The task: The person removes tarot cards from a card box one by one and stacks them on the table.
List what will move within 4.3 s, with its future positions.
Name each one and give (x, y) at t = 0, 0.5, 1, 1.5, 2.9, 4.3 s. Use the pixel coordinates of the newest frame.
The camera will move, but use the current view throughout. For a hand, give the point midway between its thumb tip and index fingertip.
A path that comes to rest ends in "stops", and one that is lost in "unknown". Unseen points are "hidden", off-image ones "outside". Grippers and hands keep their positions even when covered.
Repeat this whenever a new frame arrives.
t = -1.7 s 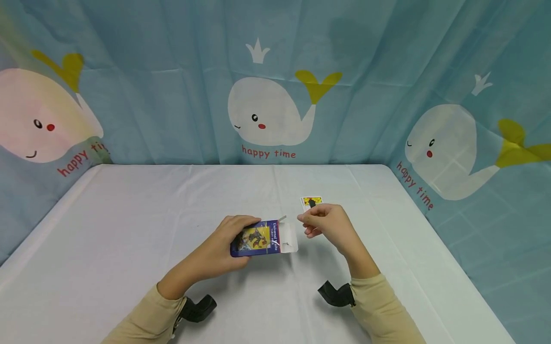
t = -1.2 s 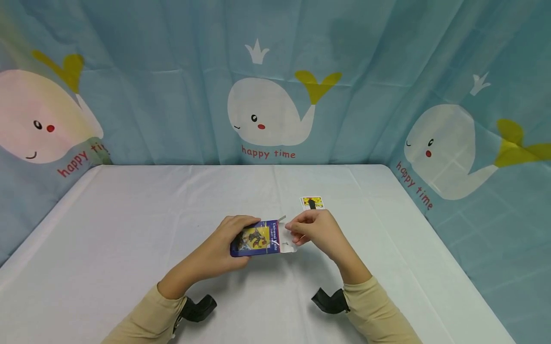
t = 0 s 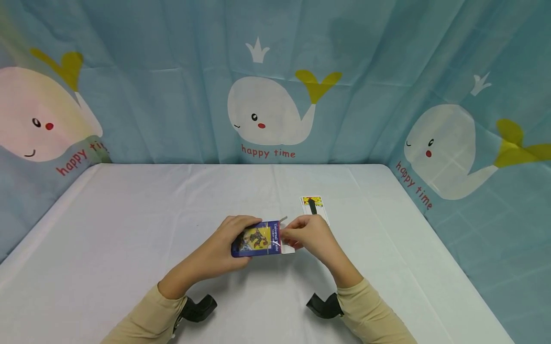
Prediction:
tarot card with pale figure and greenery: hidden (284, 238) (288, 238) (292, 237) (315, 201) (316, 206)
right hand: (277, 236) (280, 233) (286, 228) (295, 226) (334, 210) (322, 220)

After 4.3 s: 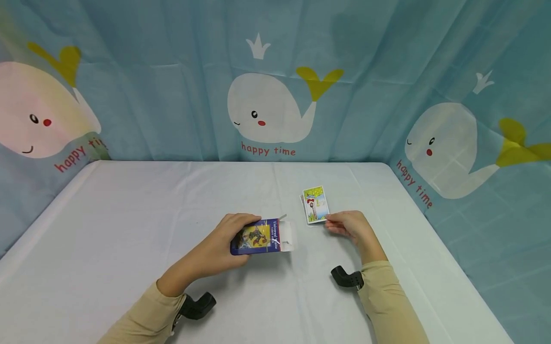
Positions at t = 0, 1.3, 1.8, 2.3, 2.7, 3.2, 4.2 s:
right hand: (322, 219) (324, 223) (323, 224) (324, 217) (314, 212) (293, 222) (278, 236)

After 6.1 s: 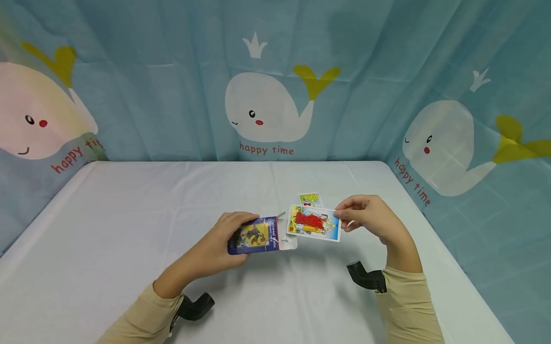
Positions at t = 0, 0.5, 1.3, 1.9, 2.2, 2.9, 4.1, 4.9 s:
tarot card with red-robed figure: (313, 223) (315, 201) (312, 202) (313, 206) stops
right hand: (332, 214) (334, 204) (320, 212) (320, 217) (321, 220) (322, 221) (309, 216) (307, 204)

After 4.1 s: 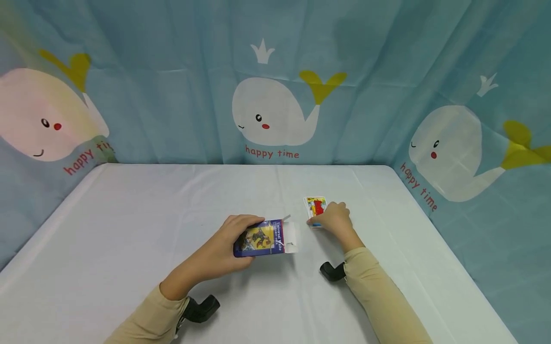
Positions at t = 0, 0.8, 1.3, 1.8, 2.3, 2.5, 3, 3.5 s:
purple tarot card box: (261, 238) (261, 239) (262, 239) (259, 235) (248, 213) (244, 210) (246, 213) (245, 215)
left hand: (253, 240) (252, 240) (253, 241) (251, 236) (239, 218) (235, 217) (239, 220) (238, 221)
right hand: (315, 219) (313, 207) (312, 207) (315, 201) (327, 203) (327, 208) (322, 221) (314, 229)

